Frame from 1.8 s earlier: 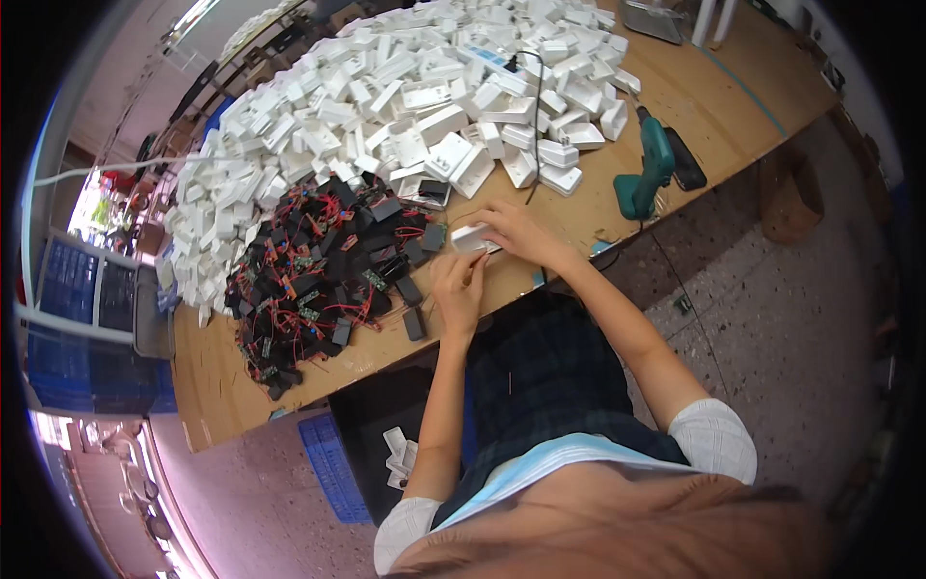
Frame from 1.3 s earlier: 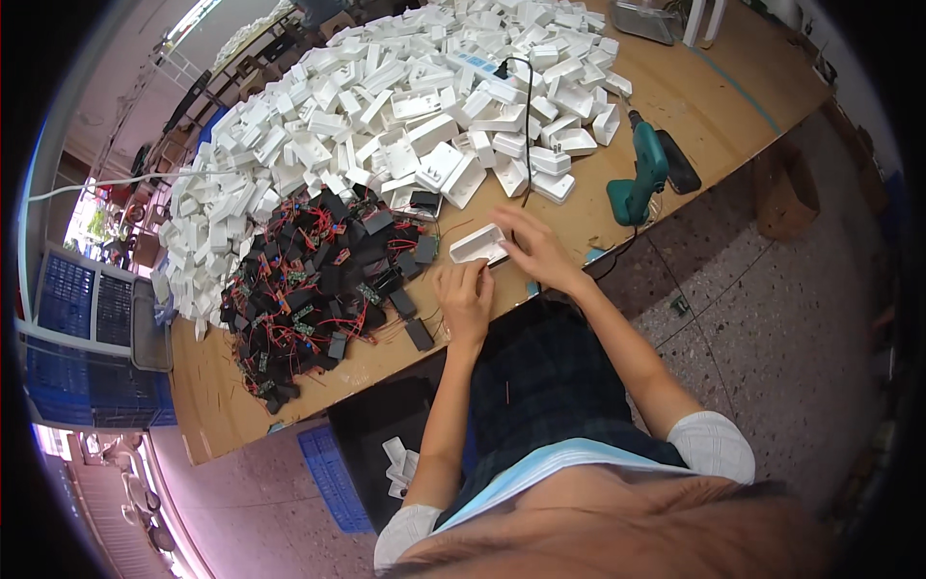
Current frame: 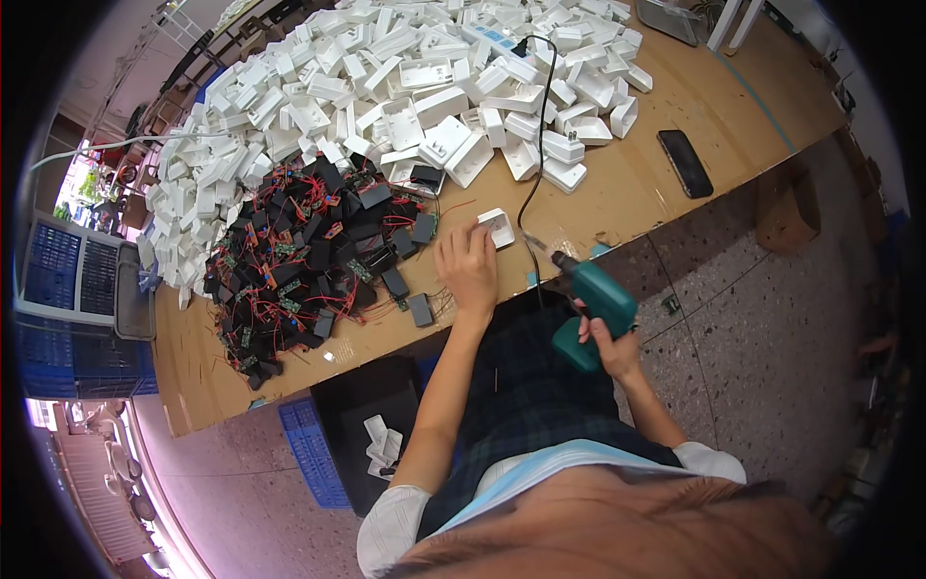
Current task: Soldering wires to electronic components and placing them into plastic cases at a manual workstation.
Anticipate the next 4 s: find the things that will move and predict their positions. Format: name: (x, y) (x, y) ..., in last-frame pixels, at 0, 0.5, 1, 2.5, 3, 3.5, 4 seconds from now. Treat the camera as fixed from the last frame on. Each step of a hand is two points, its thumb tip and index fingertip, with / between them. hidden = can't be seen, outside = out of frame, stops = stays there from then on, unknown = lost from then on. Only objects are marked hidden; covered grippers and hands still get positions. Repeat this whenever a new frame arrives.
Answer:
green soldering gun: (600, 298) (566, 283) (565, 277) (568, 275) (568, 275) (565, 276) (576, 288)
right hand: (598, 312)/(586, 294) (558, 296)/(552, 288) (556, 291)/(550, 287) (560, 289)/(553, 281) (559, 289)/(552, 291) (560, 287)/(549, 287) (571, 301)/(560, 292)

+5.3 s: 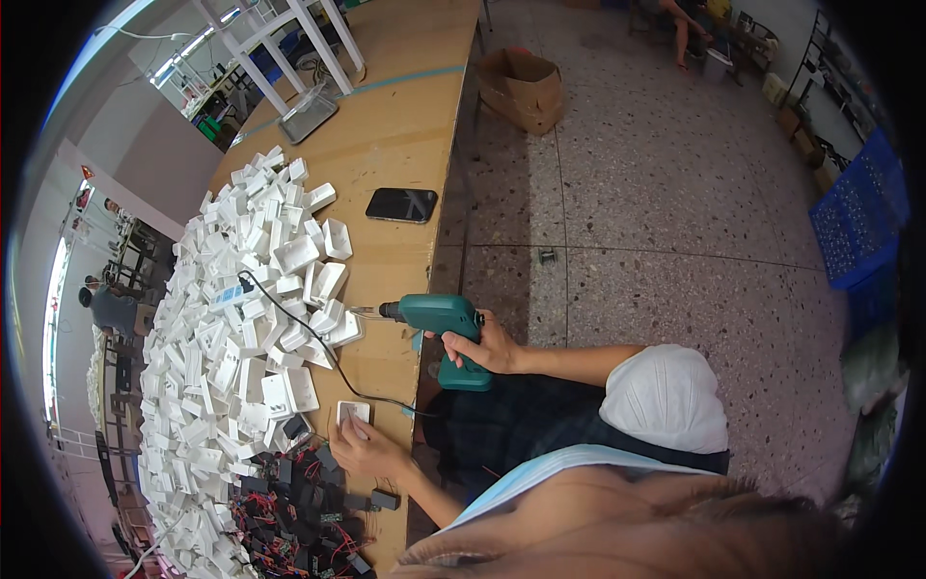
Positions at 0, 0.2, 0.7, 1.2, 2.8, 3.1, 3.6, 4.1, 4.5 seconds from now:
green soldering gun: (441, 318) (440, 308) (388, 228) (370, 250) (370, 250) (370, 250) (375, 244) (439, 375) (426, 400)
black component with wires and circuit board: (385, 499) (383, 495) (378, 485) (373, 474) (382, 501) (383, 497) stops
left hand: (352, 420)/(346, 422) (364, 440)/(345, 441) (381, 466)/(375, 466) (377, 464)/(366, 460) (368, 436)/(364, 437) (373, 426)/(368, 429) (376, 423)/(372, 426) stops
right hand: (442, 337)/(435, 336) (440, 321)/(435, 316) (377, 256)/(389, 251) (409, 394)/(398, 381) (359, 411)/(337, 410) (386, 380)/(364, 367) (383, 271)/(380, 248) (465, 376)/(448, 369) (452, 405)/(443, 393)

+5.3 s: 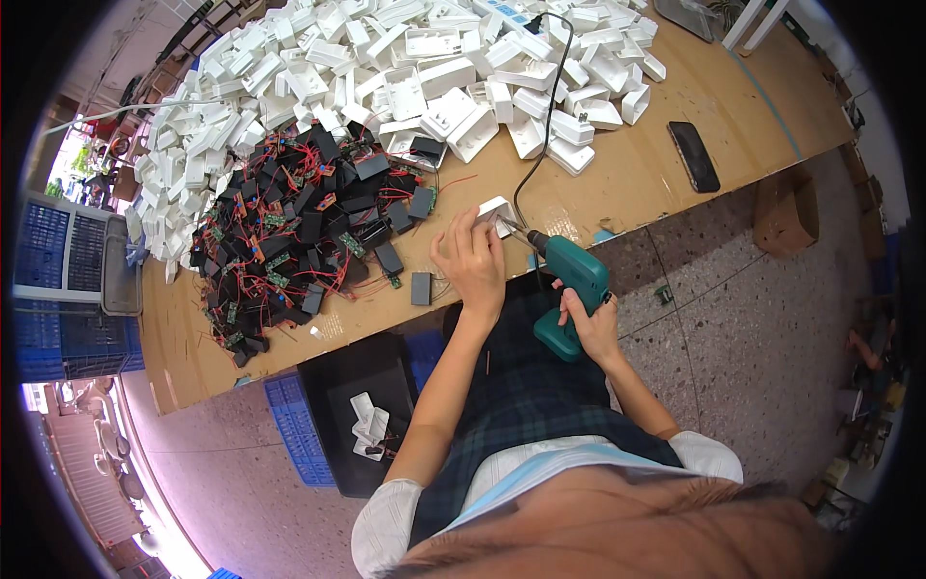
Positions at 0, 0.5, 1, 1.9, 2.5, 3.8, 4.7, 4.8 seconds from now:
green soldering gun: (577, 272) (577, 270) (578, 270) (577, 275) (701, 189) (690, 147) stops
white plastic case: (493, 219) (493, 218) (495, 218) (495, 217) (494, 218) (415, 361) hidden hidden
white plastic case: (572, 129) (572, 129) (572, 129) (572, 129) (572, 129) (573, 129) (474, 239) (478, 234)
left hand: (491, 231)/(486, 228) (491, 231)/(487, 227) (492, 231)/(487, 226) (491, 230)/(488, 228) (492, 228)/(487, 225) (419, 389)/(403, 347) (337, 276)/(332, 271) (330, 270)/(328, 267)
right hand: (564, 291)/(559, 285) (565, 287)/(558, 288) (567, 285)/(559, 291) (565, 290)/(557, 284) (678, 196)/(671, 186) (583, 142)/(578, 119) (486, 230)/(490, 218) (490, 226)/(494, 214)

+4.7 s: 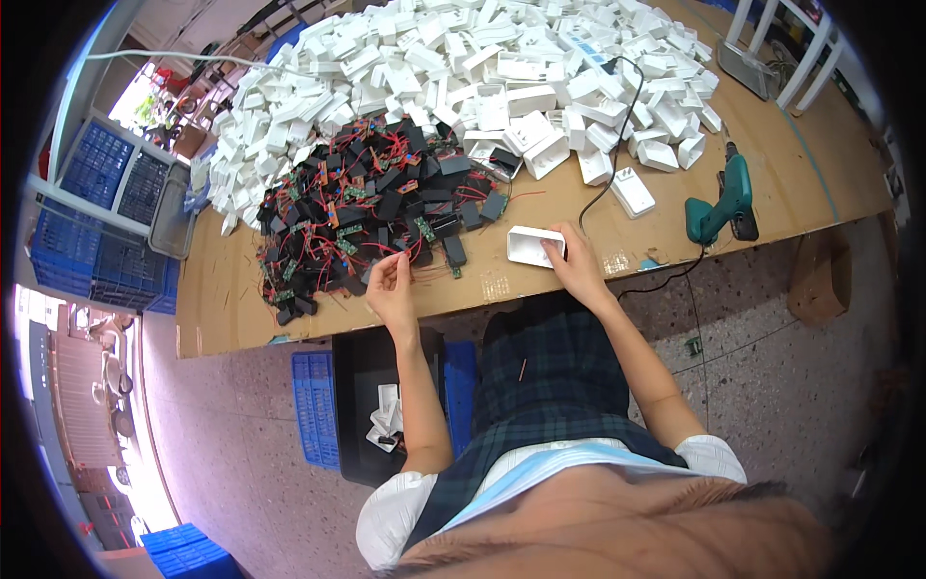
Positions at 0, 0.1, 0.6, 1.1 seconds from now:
white plastic case: (535, 246) (539, 243) (547, 230) (543, 229)
black component with wires and circuit board: (420, 255) (421, 251) (451, 273) (476, 295)
left hand: (403, 255)/(398, 250) (399, 247)/(397, 244) (515, 230)/(513, 228) (547, 244)/(545, 238)
right hand: (547, 241)/(552, 232) (551, 238)/(557, 228) (558, 227)/(563, 211) (689, 232)/(726, 237)

